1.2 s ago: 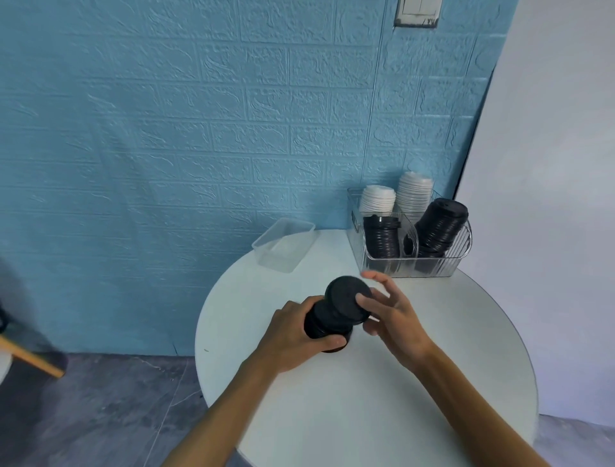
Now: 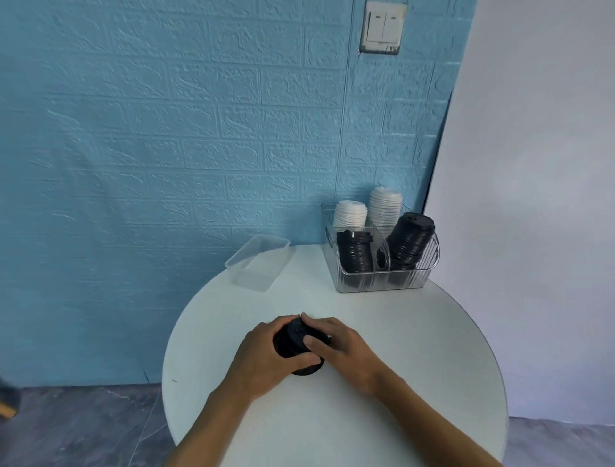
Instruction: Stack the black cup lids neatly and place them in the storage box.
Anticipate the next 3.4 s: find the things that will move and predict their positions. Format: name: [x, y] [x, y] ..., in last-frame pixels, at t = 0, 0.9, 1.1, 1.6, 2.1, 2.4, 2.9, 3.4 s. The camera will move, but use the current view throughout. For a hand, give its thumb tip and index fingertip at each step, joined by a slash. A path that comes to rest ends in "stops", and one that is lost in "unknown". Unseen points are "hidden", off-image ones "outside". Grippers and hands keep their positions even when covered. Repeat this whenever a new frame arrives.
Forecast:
stack of black cup lids: [299, 347] [341, 253] [354, 213] [356, 216] [353, 224] stops
left hand: [320, 363]/[308, 317] [352, 278]/[336, 238] [368, 234]/[347, 198] [370, 231]/[351, 204] [367, 233]/[344, 211] [368, 237]/[343, 212] [368, 240]/[344, 213] [364, 238]/[339, 207]
right hand: [305, 338]/[301, 313] [345, 274]/[352, 242] [357, 222]/[368, 203] [356, 218]/[365, 207] [354, 227]/[359, 217] [355, 228]/[359, 218] [356, 229]/[361, 218] [351, 229]/[363, 207]

